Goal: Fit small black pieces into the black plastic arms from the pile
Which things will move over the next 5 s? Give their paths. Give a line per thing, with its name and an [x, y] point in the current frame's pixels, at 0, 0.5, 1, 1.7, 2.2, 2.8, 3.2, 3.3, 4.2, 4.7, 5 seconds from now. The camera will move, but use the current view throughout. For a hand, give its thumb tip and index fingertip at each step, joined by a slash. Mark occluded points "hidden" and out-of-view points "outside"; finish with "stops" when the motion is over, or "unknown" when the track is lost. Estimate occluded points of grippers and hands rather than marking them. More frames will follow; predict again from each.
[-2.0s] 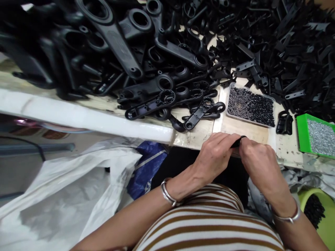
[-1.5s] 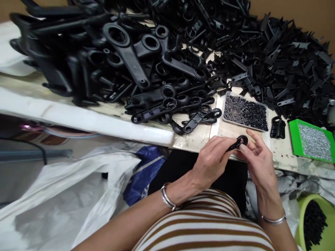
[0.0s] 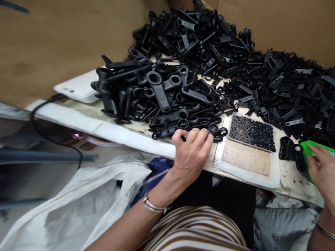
black plastic arm: [218, 134] [216, 134] [231, 151] [240, 157] stops
small black piece: hidden hidden hidden hidden hidden hidden hidden hidden [251, 137] [259, 147] [259, 154]
left hand: [208, 139]/[212, 140] [205, 141]/[215, 137] [201, 143]/[209, 145] [217, 151]/[222, 148] [234, 159]/[237, 163] [233, 130]/[232, 137] [232, 128]/[232, 136] [232, 129]/[232, 136] [246, 139]/[250, 136] [256, 150]/[253, 147] [262, 157]/[254, 152]
right hand: [305, 155]/[302, 145] [230, 137]/[226, 128] [249, 157]/[242, 156] [257, 163]/[253, 164] [264, 156]/[258, 152] [255, 135]/[251, 135] [256, 138]/[251, 136] [255, 139]/[250, 136] [250, 137]/[250, 137] [262, 149]/[259, 144] [263, 157]/[262, 152]

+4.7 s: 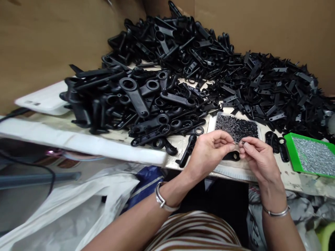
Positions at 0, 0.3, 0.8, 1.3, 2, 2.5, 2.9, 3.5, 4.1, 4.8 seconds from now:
black plastic arm: [229, 155] [229, 155] [229, 155] [229, 155] [227, 158] [226, 158] [225, 158] [224, 158] [228, 160] [292, 154]
small black piece: [241, 143] [241, 150] [238, 153] [232, 168] [236, 160] hidden hidden hidden hidden hidden
left hand: [237, 146]/[234, 144] [242, 152]/[235, 148] [241, 157]/[235, 152] [229, 169]/[232, 171] [219, 163]/[220, 167] [218, 164]/[221, 170] [217, 165]/[221, 168] [215, 163]/[221, 170] [219, 170]/[226, 172] [201, 146]/[209, 146]
right hand: [243, 145]/[242, 140] [244, 152]/[244, 148] [238, 155]/[239, 153] [236, 170]/[229, 170] [240, 161]/[237, 163] [235, 161]/[235, 168] [235, 159]/[237, 170] [238, 161]/[234, 166] [235, 159]/[239, 149] [297, 152]/[293, 136]

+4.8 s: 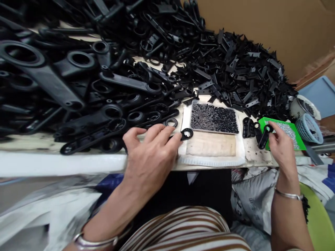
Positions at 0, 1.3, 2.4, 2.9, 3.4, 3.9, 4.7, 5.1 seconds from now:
black plastic arm: [265, 137] [257, 129] stops
black plastic arm: [181, 137] [197, 146] [199, 151] [199, 150] [200, 152] [200, 152] [199, 147] [199, 147]
left hand: [174, 140]/[184, 140] [194, 151]/[197, 146] [196, 153]/[197, 148] [196, 152]/[199, 149] [196, 154]/[199, 148] [197, 152]/[200, 148] [197, 119]/[200, 125] unknown
right hand: [269, 134]/[266, 120] [210, 138]/[207, 139] [211, 153]/[209, 161] [210, 151]/[207, 158] [213, 155]/[210, 162] [212, 156]/[207, 160] [220, 121]/[218, 121] [222, 119]/[221, 121]

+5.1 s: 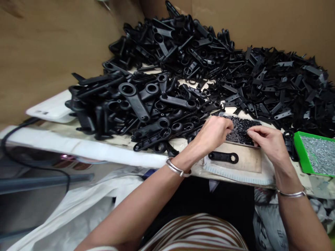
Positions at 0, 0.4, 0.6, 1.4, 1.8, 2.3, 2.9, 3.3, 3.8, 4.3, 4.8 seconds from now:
small black piece: hidden hidden hidden hidden [247, 146] [250, 156] [249, 157] [246, 161] [242, 163] [240, 164] hidden
right hand: [247, 131]/[246, 133] [243, 133]/[243, 132] [236, 132]/[238, 132] [236, 133]/[234, 132] [249, 147]/[247, 143] [251, 159]/[252, 155] [249, 161]/[249, 155] [246, 163]/[248, 156] [244, 167]/[244, 162] [242, 168]/[237, 164] [249, 169]/[246, 170]

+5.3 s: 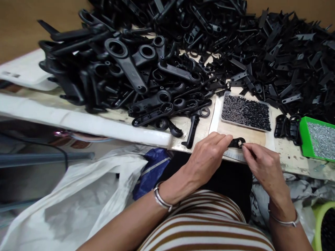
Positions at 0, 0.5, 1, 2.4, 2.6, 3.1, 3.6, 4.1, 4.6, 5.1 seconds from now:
black plastic arm: [234, 143] [235, 142] [235, 142] [241, 143] [245, 135] [300, 141] [299, 131] [297, 130] [294, 128] [294, 128]
black plastic arm: [192, 131] [192, 131] [192, 131] [192, 131] [192, 131] [197, 126] [225, 138] [228, 137] [223, 138] [225, 138]
left hand: [224, 145]/[231, 144] [225, 145]/[230, 146] [224, 145]/[230, 146] [232, 149]/[238, 146] [240, 151]/[241, 145] [198, 135]/[201, 135] [215, 143]/[226, 141] [222, 140]/[229, 138] [225, 148]/[226, 140] [223, 143]/[223, 145]
right hand: [246, 147]/[242, 149] [240, 148]/[238, 156] [241, 145]/[240, 155] [240, 143]/[248, 130] [245, 139]/[250, 124] [306, 139]/[310, 125] [299, 120]/[289, 110] [268, 129]/[262, 124] [241, 141]/[235, 136] [234, 142]/[232, 148]

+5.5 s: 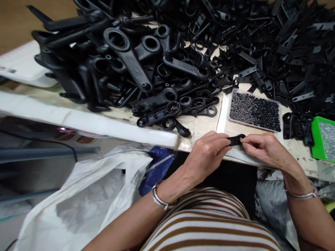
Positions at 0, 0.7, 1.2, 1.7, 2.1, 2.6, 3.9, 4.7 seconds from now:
black plastic arm: [234, 141] [235, 140] [245, 138] [245, 138] [245, 138] [245, 138] hidden hidden
left hand: [232, 145]/[232, 146] [230, 144]/[232, 144] [238, 123]/[238, 130] [242, 122]/[242, 129] [262, 126]/[266, 130] [244, 130]/[247, 134] [253, 141]/[254, 141] [256, 143]/[256, 144]
right hand: [245, 145]/[244, 153] [244, 145]/[242, 152] [268, 126]/[260, 124] [262, 126]/[257, 128] [263, 127]/[258, 117] [278, 119]/[272, 116] [266, 137]/[262, 133] [266, 145]/[265, 140]

